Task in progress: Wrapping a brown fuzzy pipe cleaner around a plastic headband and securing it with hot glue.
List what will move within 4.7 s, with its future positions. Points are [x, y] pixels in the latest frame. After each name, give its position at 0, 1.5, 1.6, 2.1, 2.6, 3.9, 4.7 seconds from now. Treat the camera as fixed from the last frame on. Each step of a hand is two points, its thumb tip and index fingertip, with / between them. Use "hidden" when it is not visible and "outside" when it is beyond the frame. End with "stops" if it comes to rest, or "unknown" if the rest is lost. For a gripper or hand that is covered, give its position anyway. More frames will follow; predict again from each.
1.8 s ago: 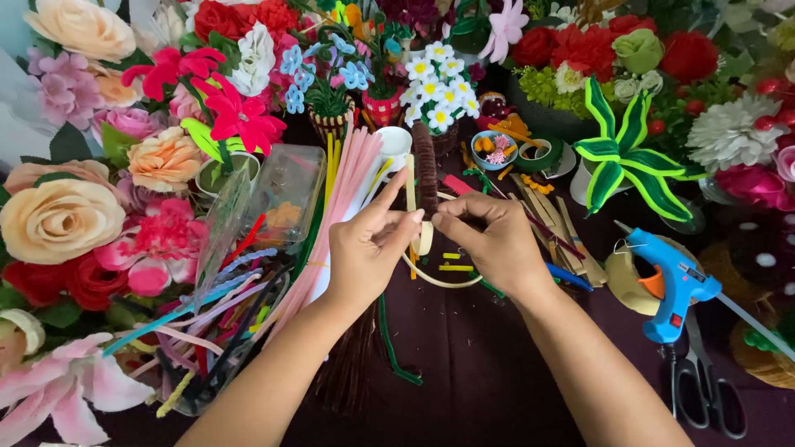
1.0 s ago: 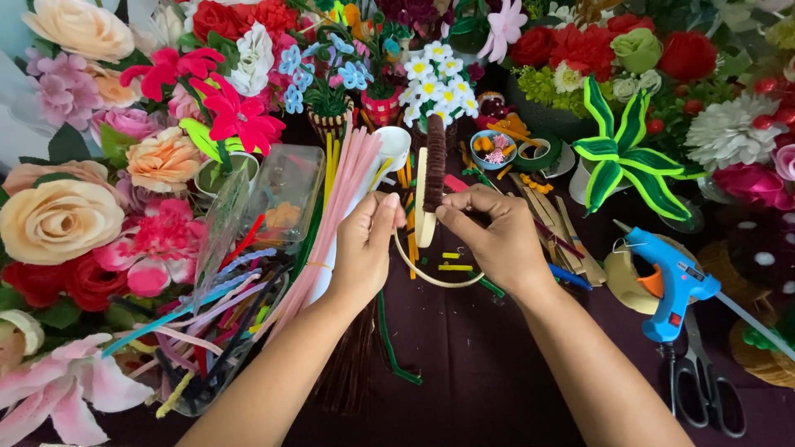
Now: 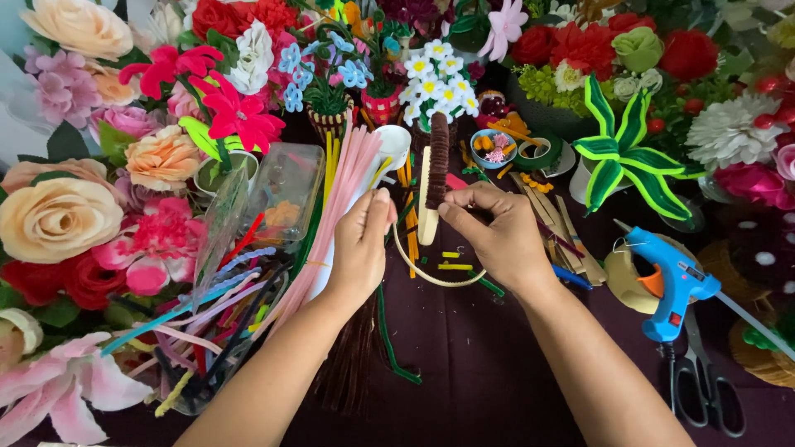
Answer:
cream plastic headband: [430, 216] [426, 215] [429, 217] [449, 300] [440, 276] [412, 206] [411, 209]
brown fuzzy pipe cleaner: [437, 160] [464, 175] [473, 187] [500, 312] [467, 274] [444, 162] [463, 190]
left hand: [382, 195]/[398, 224] [414, 209]/[429, 206] [419, 216]/[433, 212] [447, 294]/[456, 295] [428, 275]/[439, 249] [404, 206]/[419, 211] [412, 211]/[418, 193]
right hand: [441, 208]/[439, 200] [425, 231]/[421, 230] [424, 233]/[420, 233] [443, 271]/[444, 285] [454, 249]/[445, 253] [435, 212]/[430, 210] [422, 230]/[416, 230]

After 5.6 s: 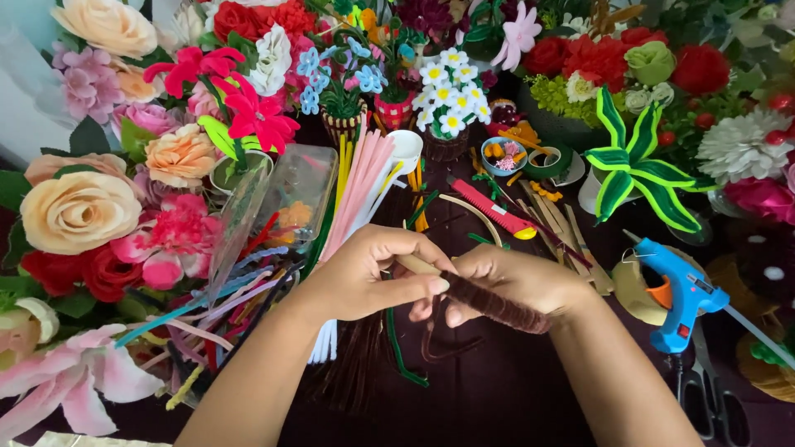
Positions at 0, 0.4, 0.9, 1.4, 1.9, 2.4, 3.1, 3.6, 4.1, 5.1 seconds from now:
cream plastic headband: [441, 277] [442, 302] [450, 294] [436, 229] [427, 216] [421, 225] [453, 315] [449, 292] [430, 220] [450, 314]
brown fuzzy pipe cleaner: [494, 305] [491, 336] [489, 306] [486, 185] [467, 177] [482, 214] [507, 327] [480, 299] [466, 178] [523, 315]
left hand: [444, 290]/[455, 283] [447, 302]/[457, 308] [436, 295]/[440, 275] [434, 231]/[432, 247] [421, 214]/[438, 231] [425, 240]/[422, 231] [451, 314]/[468, 307] [448, 296]/[440, 277] [421, 221]/[432, 238] [453, 310]/[424, 342]
right hand: [440, 322]/[430, 318] [448, 287]/[444, 297] [469, 274]/[463, 264] [457, 241]/[455, 235] [449, 220]/[440, 216] [443, 252]/[433, 252] [458, 283]/[455, 299] [466, 275]/[471, 271] [447, 239]/[444, 224] [453, 294]/[444, 303]

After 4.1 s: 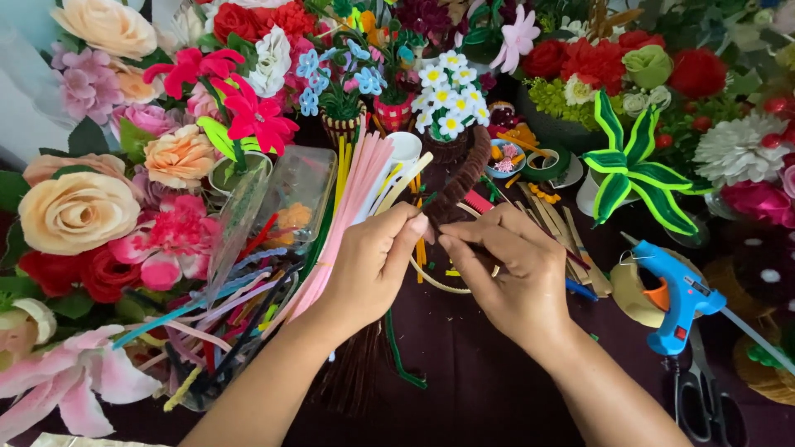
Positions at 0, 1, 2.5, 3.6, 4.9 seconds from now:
cream plastic headband: [429, 221] [448, 314] [446, 314] [449, 308] [425, 221]
brown fuzzy pipe cleaner: [465, 180] [521, 316] [491, 328] [479, 314] [469, 193]
left hand: [420, 223]/[431, 240] [452, 311]/[422, 342] [444, 312]/[435, 333] [446, 311]/[403, 328] [417, 220]/[432, 240]
right hand: [445, 240]/[443, 225] [451, 295]/[443, 303] [437, 304]/[436, 328] [463, 283]/[447, 284] [438, 233]/[434, 241]

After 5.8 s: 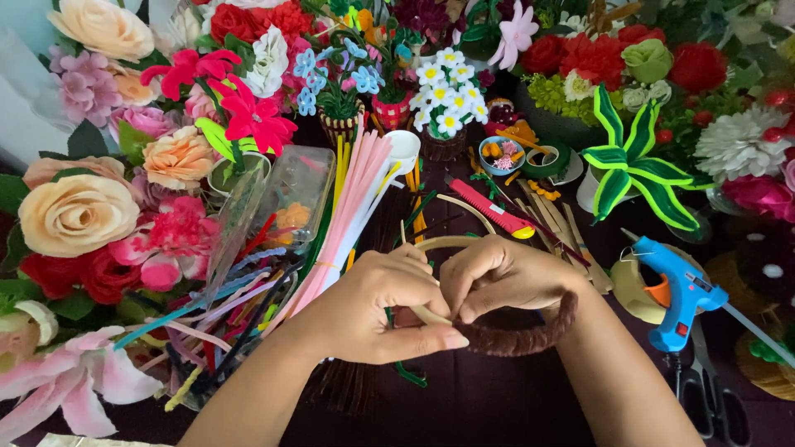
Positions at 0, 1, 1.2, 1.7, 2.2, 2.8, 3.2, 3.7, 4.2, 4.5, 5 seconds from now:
cream plastic headband: [452, 328] [432, 236] [424, 224] [427, 229] [439, 341] [448, 334] [444, 344] [437, 270] [411, 212] [414, 225] [435, 308]
brown fuzzy pipe cleaner: [524, 341] [469, 187] [462, 187] [474, 199] [521, 336] [522, 336] [491, 357] [463, 274] [444, 195] [465, 210] [506, 313]
left hand: [464, 339]/[440, 342] [429, 242]/[410, 267] [419, 226]/[419, 256] [421, 228]/[423, 273] [430, 330]/[420, 376] [445, 329]/[424, 338] [447, 341]/[436, 351] [441, 267]/[384, 286] [407, 207]/[414, 234] [405, 218]/[415, 252] [435, 300]/[422, 325]
right hand: [459, 322]/[457, 321] [450, 246]/[445, 242] [444, 234]/[437, 231] [446, 241]/[436, 244] [459, 316]/[451, 323] [465, 320]/[452, 325] [445, 312]/[438, 316] [461, 259]/[455, 253] [432, 234]/[426, 234] [434, 242]/[430, 244] [445, 299]/[438, 308]

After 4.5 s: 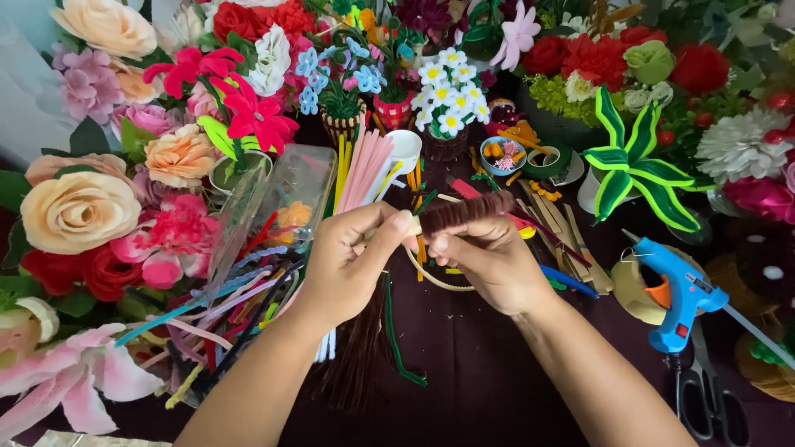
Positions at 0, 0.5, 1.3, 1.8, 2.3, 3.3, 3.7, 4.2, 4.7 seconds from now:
cream plastic headband: [416, 225] [437, 307] [436, 302] [423, 221] [422, 217] [419, 218] [384, 214] [446, 301] [447, 323]
brown fuzzy pipe cleaner: [467, 210] [508, 313] [467, 309] [455, 195] [462, 196] [468, 202] [439, 195] [494, 320] [494, 341]
left hand: [408, 218]/[417, 251] [438, 299]/[424, 324] [441, 304]/[425, 326] [419, 222]/[418, 238] [411, 216]/[428, 241] [416, 214]/[417, 242] [374, 207]/[370, 240] [452, 313]/[436, 322] [445, 322]/[443, 344]
right hand: [435, 242]/[432, 244] [447, 298]/[440, 307] [452, 283]/[448, 274] [441, 239]/[439, 233] [434, 232]/[430, 230] [427, 234]/[422, 230] [495, 203]/[468, 196] [455, 305]/[436, 312] [455, 310]/[450, 317]

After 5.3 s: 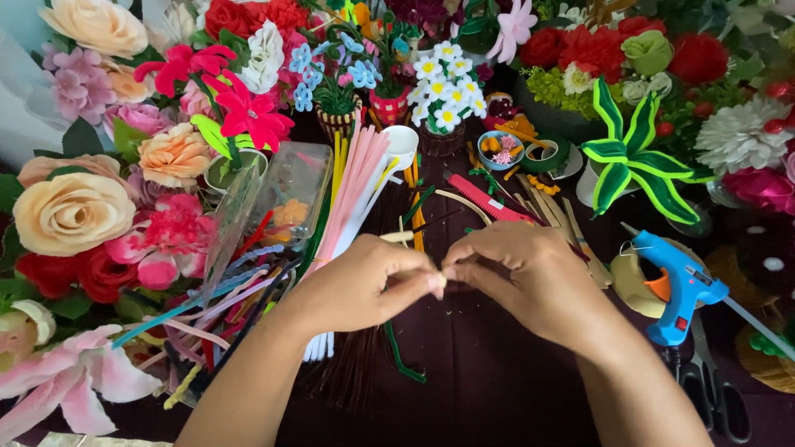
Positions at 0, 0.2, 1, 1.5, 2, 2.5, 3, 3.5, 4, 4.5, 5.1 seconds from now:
cream plastic headband: [441, 281] [430, 230] [418, 214] [420, 212] [423, 217] [424, 223] stops
brown fuzzy pipe cleaner: [462, 284] [475, 189] [458, 184] [473, 188] [492, 203] [510, 208] [527, 226] [503, 199] [492, 176] [487, 172] [495, 186]
left hand: [429, 282]/[433, 302] [428, 236]/[431, 249] [407, 214]/[420, 240] [412, 210]/[415, 245] [421, 213]/[419, 250] [426, 216]/[417, 254] [419, 210]/[414, 258] [420, 221]/[431, 236] [416, 219]/[429, 242] [409, 213]/[421, 237] [416, 217]/[421, 238]
right hand: [447, 278]/[442, 263] [442, 239]/[441, 229] [427, 227]/[427, 223] [424, 229]/[423, 222] [432, 235]/[429, 219] [419, 232]/[418, 214] [427, 224]/[426, 223] [426, 220]/[435, 235] [430, 218]/[429, 221] [423, 219]/[419, 217] [428, 222]/[428, 226]

